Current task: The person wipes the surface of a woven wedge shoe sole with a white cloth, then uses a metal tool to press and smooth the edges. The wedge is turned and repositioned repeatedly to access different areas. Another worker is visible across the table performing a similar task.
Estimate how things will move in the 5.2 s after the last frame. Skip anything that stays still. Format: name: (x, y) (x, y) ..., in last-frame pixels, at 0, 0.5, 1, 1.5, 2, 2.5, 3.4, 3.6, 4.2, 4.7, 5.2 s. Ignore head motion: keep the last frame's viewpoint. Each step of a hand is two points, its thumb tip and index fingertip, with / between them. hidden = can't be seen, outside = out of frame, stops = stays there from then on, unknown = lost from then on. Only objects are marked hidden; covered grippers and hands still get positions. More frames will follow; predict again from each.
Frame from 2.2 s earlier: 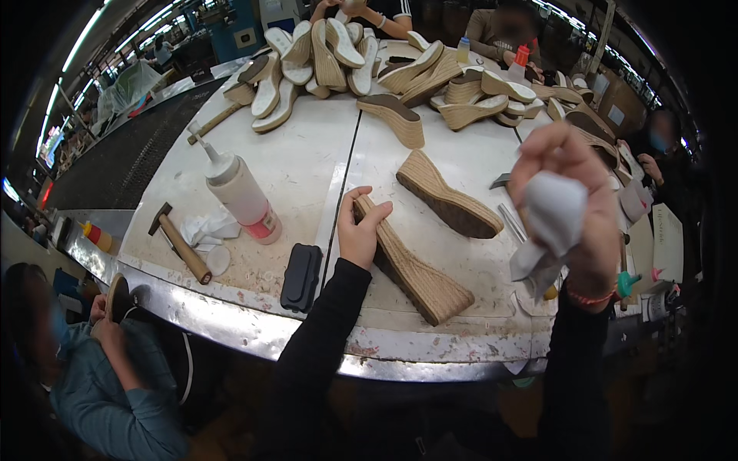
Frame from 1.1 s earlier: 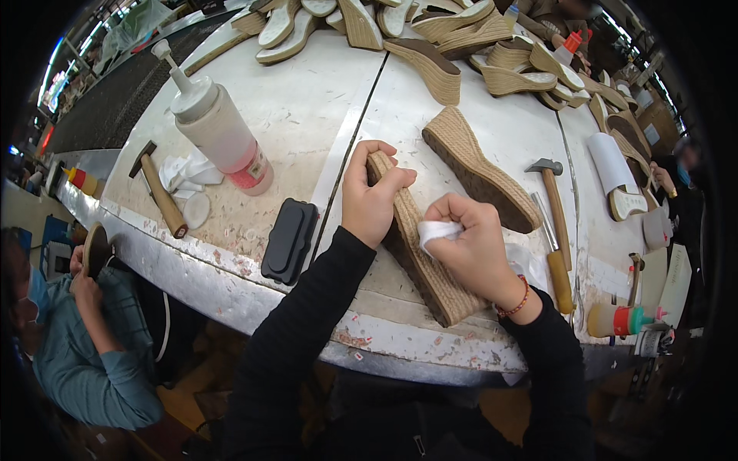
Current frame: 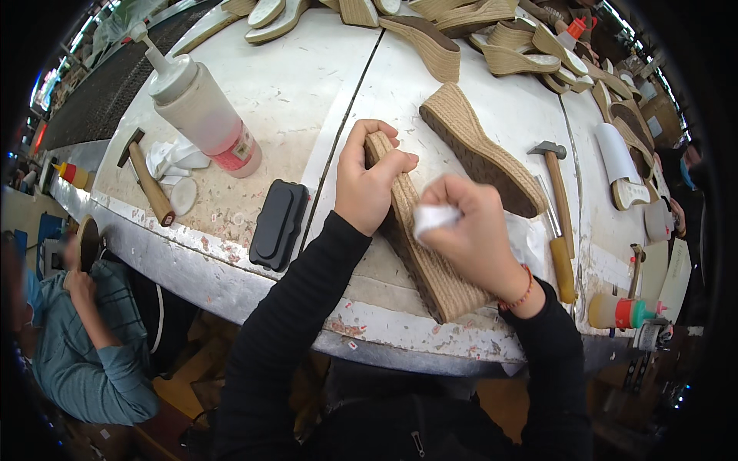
white cloth: (435, 219) (429, 208) (437, 220) (436, 222) (437, 228) (434, 226) (435, 224) (431, 221) (433, 224) (431, 217) (425, 203)

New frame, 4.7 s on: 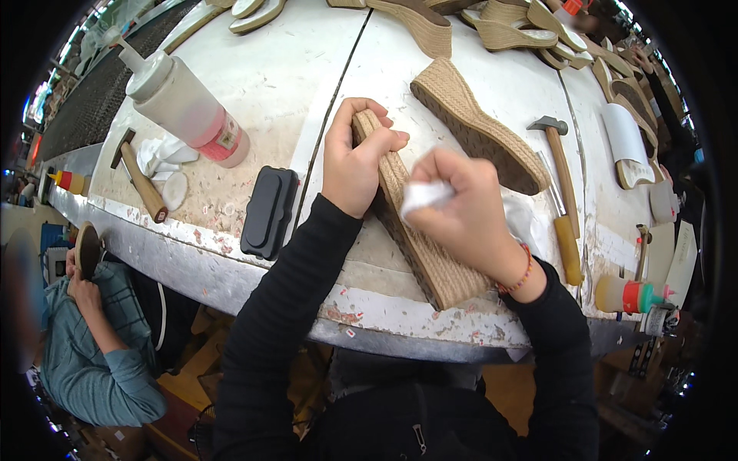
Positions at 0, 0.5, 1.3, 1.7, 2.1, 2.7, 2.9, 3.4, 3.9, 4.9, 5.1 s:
woven wedge shoe sole: (411, 228) (411, 224) (409, 224) (409, 227) (414, 230) (437, 221) (431, 220) (418, 177) (431, 225) (417, 238) (419, 239)
white cloth: (424, 197) (417, 182) (412, 177) (422, 197) (461, 134) (262, 94) (221, 126) (266, 225) (218, 115) (423, 204) (427, 207)
translucent squeeze bottle with pink label: (187, 108) (187, 108) (187, 108) (187, 108) (187, 108) (202, 111) (180, 130) (219, 215) (193, 118) (190, 110) (190, 110)
left hand: (397, 134)/(381, 116) (397, 134)/(381, 115) (391, 128)/(377, 111) (394, 131)/(377, 114) (390, 108)/(398, 119) (410, 154)/(413, 137) (402, 144)/(401, 133) (404, 113)/(409, 121) (400, 131)/(409, 113) (402, 126)/(396, 129) (404, 128)/(397, 131)
right hand: (412, 205)/(423, 190) (410, 192)/(420, 181) (403, 185)/(411, 172) (415, 205)/(420, 190) (463, 55)/(433, 58) (155, 23)/(159, 54) (114, 87)/(128, 111) (209, 331)/(217, 324) (142, 35)/(143, 65) (423, 201)/(425, 187) (417, 206)/(423, 195)

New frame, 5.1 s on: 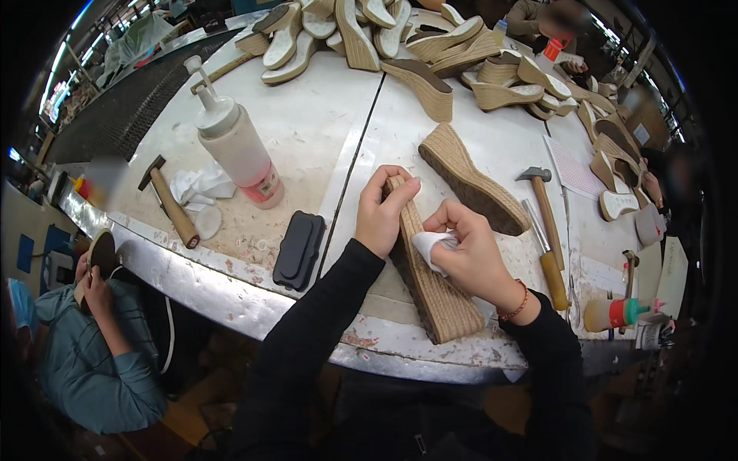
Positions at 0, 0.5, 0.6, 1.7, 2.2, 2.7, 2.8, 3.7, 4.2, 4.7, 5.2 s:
white cloth: (432, 244) (438, 244) (436, 236) (433, 238) (429, 237) (431, 241) (426, 232) (427, 238) (430, 236) (437, 222) (437, 226)
left hand: (414, 181)/(408, 183) (412, 179)/(406, 179) (412, 179)/(405, 180) (404, 181)/(404, 177) (399, 178)/(399, 174) (399, 179)/(397, 174) (400, 179)/(398, 175) (402, 181)/(402, 176) (398, 178)/(398, 174) stops
right hand: (425, 244)/(429, 235) (428, 247)/(441, 244) (426, 244)/(440, 242) (423, 247)/(436, 240) (418, 248)/(432, 239) (419, 246)/(432, 239) (417, 240)/(431, 233) (419, 245)/(430, 238) (423, 242)/(434, 238) (428, 226)/(440, 220) (427, 233)/(437, 226)

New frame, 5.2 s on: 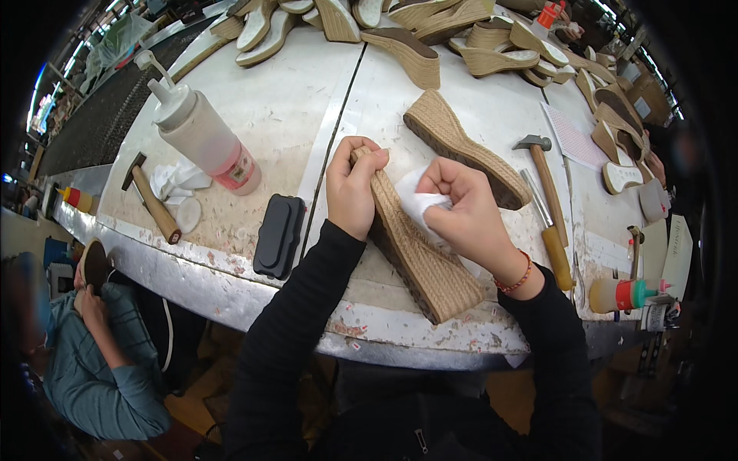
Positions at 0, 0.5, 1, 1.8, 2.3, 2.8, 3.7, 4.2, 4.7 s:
white cloth: (424, 206) (410, 209) (425, 213) (421, 221) (422, 217) (418, 218) (416, 218) (411, 214) (434, 198)
right hand: (414, 215)/(425, 206) (410, 214)/(421, 209) (415, 219)/(430, 209) (414, 230)/(424, 223) (409, 226)/(426, 219) (411, 227)/(428, 222) (407, 230)/(422, 219) (405, 225)/(423, 217) (427, 209)/(440, 202)

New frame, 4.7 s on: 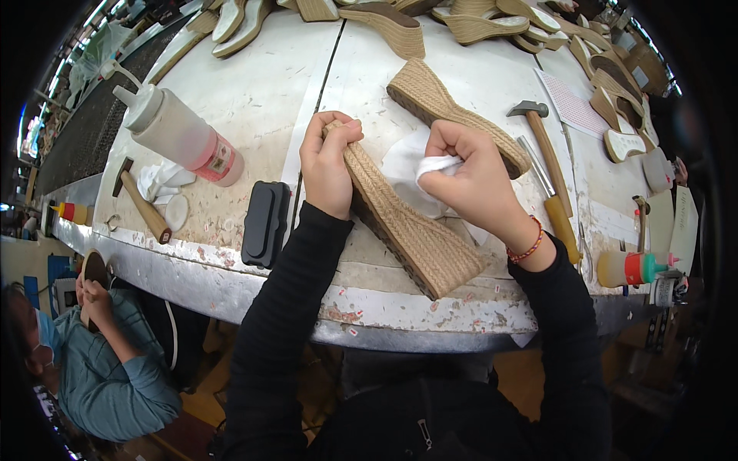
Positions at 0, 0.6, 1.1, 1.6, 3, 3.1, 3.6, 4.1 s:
woven wedge shoe sole: (399, 220) (397, 222) (394, 220) (393, 216) (383, 173) (381, 177) (392, 190) (407, 226)
white cloth: (424, 171) (421, 177) (425, 178) (437, 180) (271, 243) (290, 247) (295, 257) (242, 168)
translucent squeeze bottle with pink label: (183, 135) (183, 135) (183, 135) (183, 135) (211, 196) (216, 203) (216, 217) (188, 145)
left hand: (347, 122)/(349, 118) (345, 122)/(345, 118) (339, 122)/(342, 119) (343, 124)/(350, 122) (364, 122)/(360, 124) (364, 122)/(361, 125) (361, 126)/(361, 123) (370, 130)/(366, 129)
right hand: (417, 183)/(431, 175) (420, 191)/(427, 179) (422, 176)/(423, 172) (432, 134)/(416, 141) (204, 312)/(207, 293) (219, 315)/(220, 298) (214, 333)/(218, 313) (142, 80)/(143, 113)

